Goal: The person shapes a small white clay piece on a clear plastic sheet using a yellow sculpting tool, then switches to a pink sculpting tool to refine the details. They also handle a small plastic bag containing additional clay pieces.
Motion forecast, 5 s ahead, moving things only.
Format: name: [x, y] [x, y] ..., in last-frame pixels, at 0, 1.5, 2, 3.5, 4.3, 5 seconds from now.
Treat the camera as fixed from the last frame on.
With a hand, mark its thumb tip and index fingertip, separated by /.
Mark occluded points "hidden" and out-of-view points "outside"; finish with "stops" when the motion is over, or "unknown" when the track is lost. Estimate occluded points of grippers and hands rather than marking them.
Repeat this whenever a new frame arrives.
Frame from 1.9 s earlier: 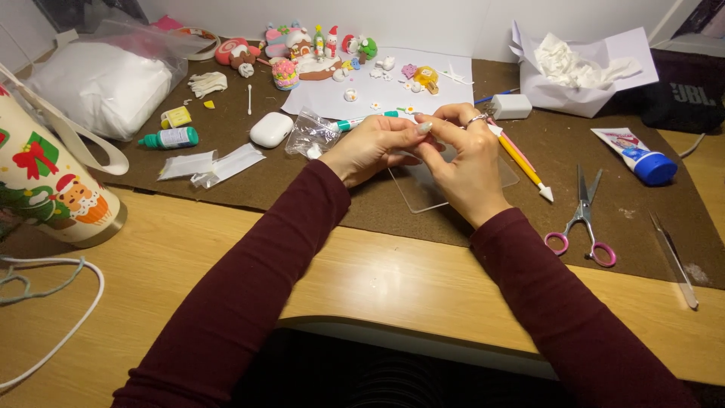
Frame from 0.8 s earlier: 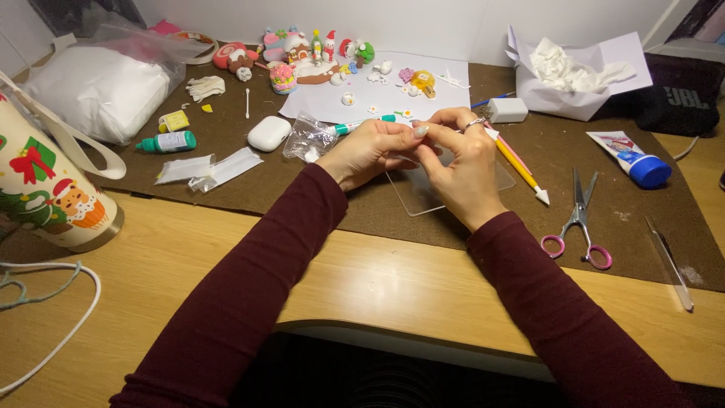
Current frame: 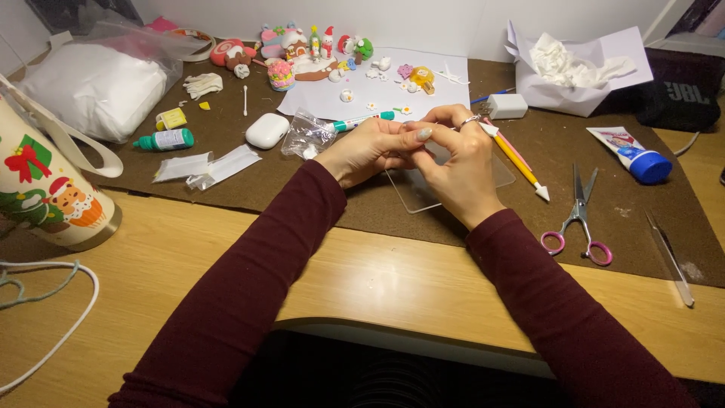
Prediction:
small white clay piece: hidden hidden hidden hidden [424, 155] [450, 165]
pink sculpting tool: [511, 150] [511, 150] [511, 150] [511, 150] [511, 150] [524, 139]
left hand: [430, 133]/[426, 147] [431, 131]/[425, 144] [430, 131]/[427, 144] [421, 134]/[423, 138] [428, 161]/[438, 149] [455, 172]/[462, 166]
right hand: [414, 141]/[407, 125] [414, 137]/[409, 123] [414, 137]/[409, 122] [420, 141]/[413, 120] [530, 131]/[532, 133] [538, 161]/[534, 152]

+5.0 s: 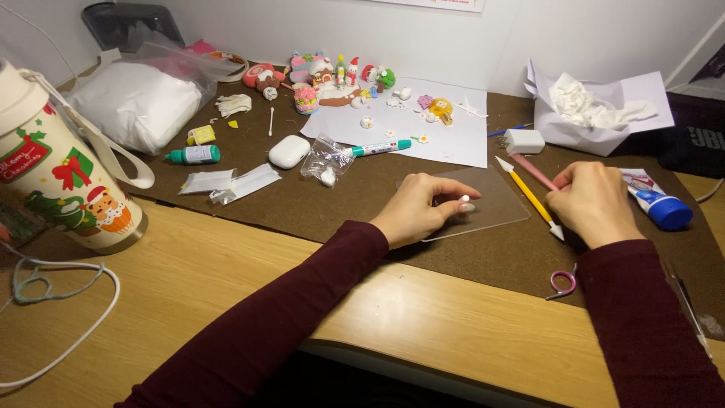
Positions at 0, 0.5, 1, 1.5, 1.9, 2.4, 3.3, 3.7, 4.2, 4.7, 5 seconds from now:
small white clay piece: [466, 198] [462, 198] [462, 199] [456, 184] [453, 176] [454, 177] [452, 179] [451, 181] [455, 184] [460, 195] [459, 196]
pink sculpting tool: [542, 178] [506, 145] [513, 151] [476, 215] [439, 237] [438, 236] [643, 97] [642, 48] [572, 126] [510, 163] [506, 166]
left hand: [470, 206]/[478, 200] [472, 209]/[473, 204] [473, 211]/[473, 206] [463, 195]/[470, 188] [461, 187]/[467, 175] [462, 187]/[467, 176] [460, 190]/[467, 182] [461, 190]/[467, 185] [465, 197]/[468, 190] [466, 207]/[471, 194] [467, 208]/[469, 199]
right hand: [555, 199]/[552, 189] [482, 175]/[488, 179] [483, 174]/[486, 174] [446, 240]/[443, 237] [416, 266]/[410, 262] [415, 267]/[411, 263] [623, 106]/[626, 108] [610, 68]/[612, 86] [547, 147]/[547, 152] [478, 173]/[479, 183] [476, 174]/[481, 188]

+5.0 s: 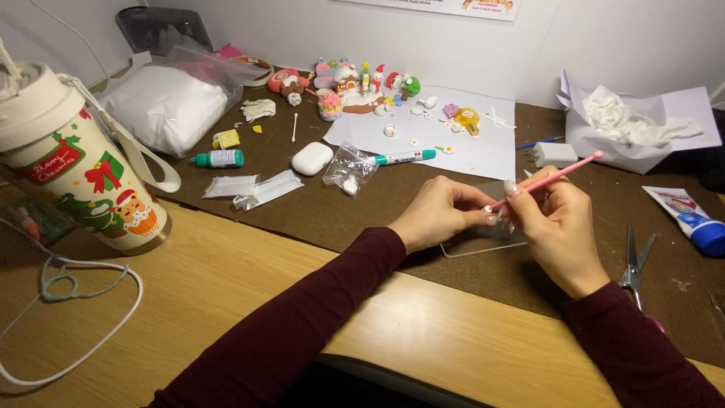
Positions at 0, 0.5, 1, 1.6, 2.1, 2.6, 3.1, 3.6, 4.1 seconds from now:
small white clay piece: [487, 209] [487, 211] [484, 212] [490, 208] [489, 205] [488, 201] [487, 198] [478, 190] [469, 182]
pink sculpting tool: [546, 181] [537, 185] [524, 189] [538, 183] [537, 182] [538, 179] [537, 178] [502, 159] [520, 152]
left hand: [495, 221]/[498, 212] [494, 221]/[496, 212] [491, 222]/[494, 218] [499, 223]/[499, 207] [496, 216]/[493, 206] [496, 209]/[493, 207] [493, 205]/[496, 199] [473, 190]/[480, 182] [476, 195]/[478, 176]
right hand: [507, 186]/[512, 202] [502, 191]/[508, 208] [493, 199]/[502, 214] [514, 183]/[520, 191] [515, 181]/[517, 189] [514, 175]/[517, 190] [511, 174]/[517, 185] [485, 159]/[489, 167] [504, 148]/[505, 153]

